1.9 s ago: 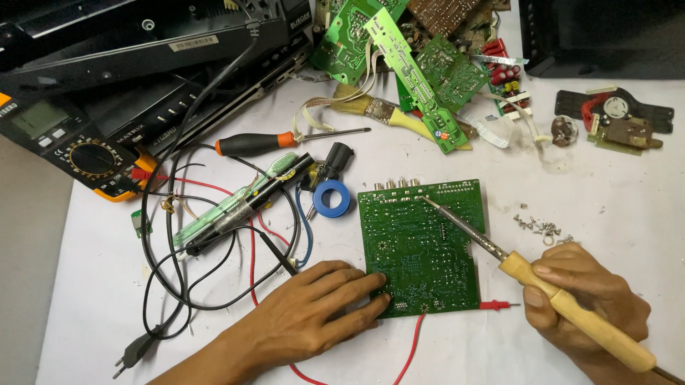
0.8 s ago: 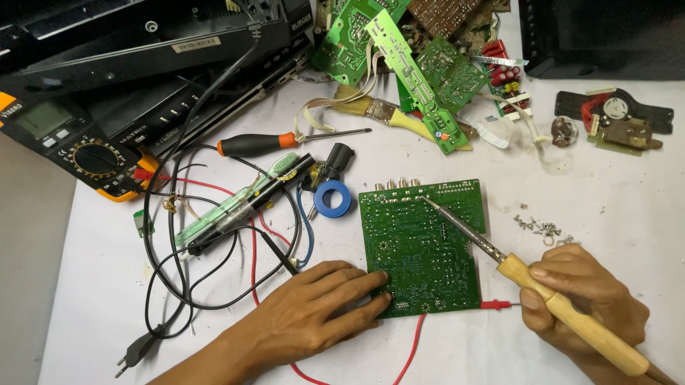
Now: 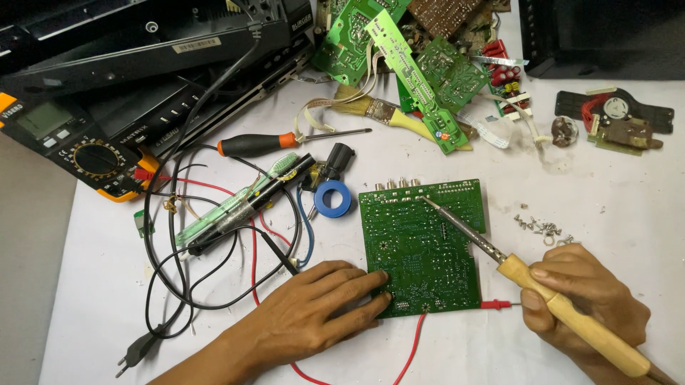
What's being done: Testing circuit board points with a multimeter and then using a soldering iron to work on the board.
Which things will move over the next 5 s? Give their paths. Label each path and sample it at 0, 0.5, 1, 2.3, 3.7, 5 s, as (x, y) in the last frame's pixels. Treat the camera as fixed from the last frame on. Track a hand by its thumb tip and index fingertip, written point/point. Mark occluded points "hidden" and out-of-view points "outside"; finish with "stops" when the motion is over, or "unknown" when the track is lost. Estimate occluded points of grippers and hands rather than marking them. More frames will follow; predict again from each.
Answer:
soldering iron with wooden handle: (536, 286) (536, 286) (616, 256) (670, 226) (541, 274) (539, 276)
left hand: (371, 317)/(388, 297) (372, 315)/(388, 298) (367, 313)/(388, 298) (364, 310)/(387, 297) stops
right hand: (527, 287)/(545, 272) (528, 289)/(547, 272) (627, 261)/(635, 243) outside/(662, 254) (539, 276)/(551, 263) (533, 282)/(549, 268)

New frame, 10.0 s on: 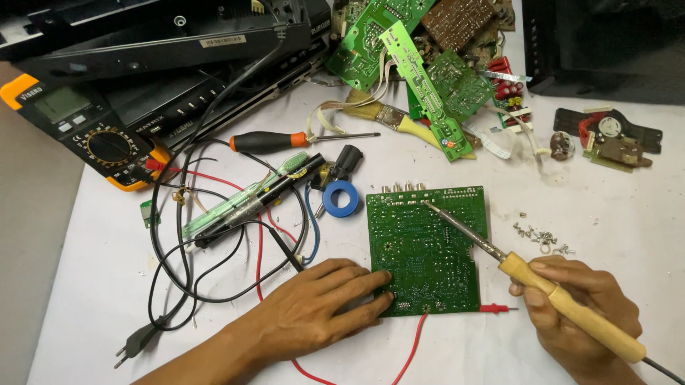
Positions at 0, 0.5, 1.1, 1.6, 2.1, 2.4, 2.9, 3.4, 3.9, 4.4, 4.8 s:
right hand: (532, 287)/(545, 273) (545, 279)/(550, 271) (543, 272)/(546, 261) (541, 275)/(546, 259) (542, 274)/(547, 258) (544, 275)/(547, 261) (543, 277)/(547, 263) (541, 278)/(546, 264) (547, 281)/(552, 269) stops

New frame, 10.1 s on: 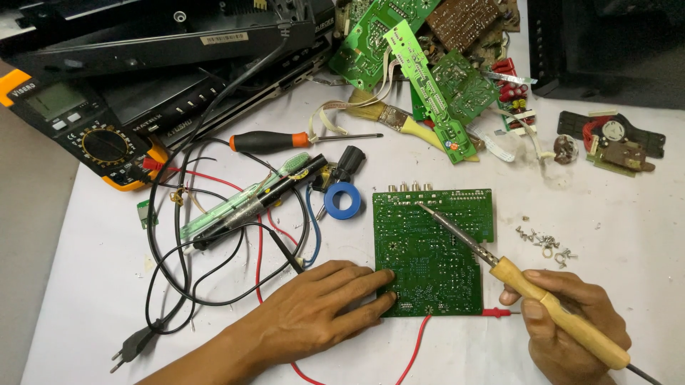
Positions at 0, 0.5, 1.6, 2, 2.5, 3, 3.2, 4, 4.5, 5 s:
soldering iron with wooden handle: (524, 286) (523, 285) (526, 286) (516, 284) (512, 282) (511, 282) (511, 283) (511, 283) (531, 291) (513, 282)
right hand: (529, 300)/(540, 280) (529, 297)/(540, 279) (530, 300)/(541, 278) (521, 301)/(531, 276) (518, 298)/(528, 274) (516, 297)/(525, 275) (518, 298)/(526, 277) (517, 302)/(526, 278) (540, 306)/(548, 284) (517, 301)/(526, 275)

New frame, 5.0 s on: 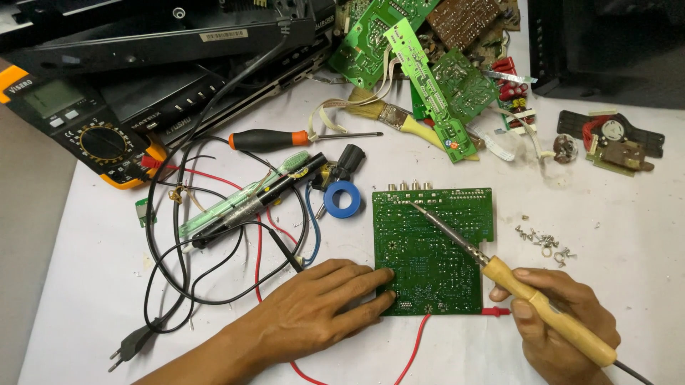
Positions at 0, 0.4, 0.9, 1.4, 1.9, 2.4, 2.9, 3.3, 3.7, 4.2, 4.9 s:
soldering iron with wooden handle: (514, 282) (513, 283) (516, 284) (535, 284) (552, 269) (554, 262) (553, 269) (567, 266) (607, 250) (614, 256) (608, 274)
right hand: (518, 301)/(527, 275) (518, 301)/(526, 275) (522, 302)/(532, 277) (544, 296)/(551, 273) (561, 277)/(565, 257) (573, 271)/(565, 255) (568, 278)/(567, 262) (590, 274)/(585, 256) (640, 260)/(625, 251) (644, 261)/(624, 250) (621, 270)/(620, 265)

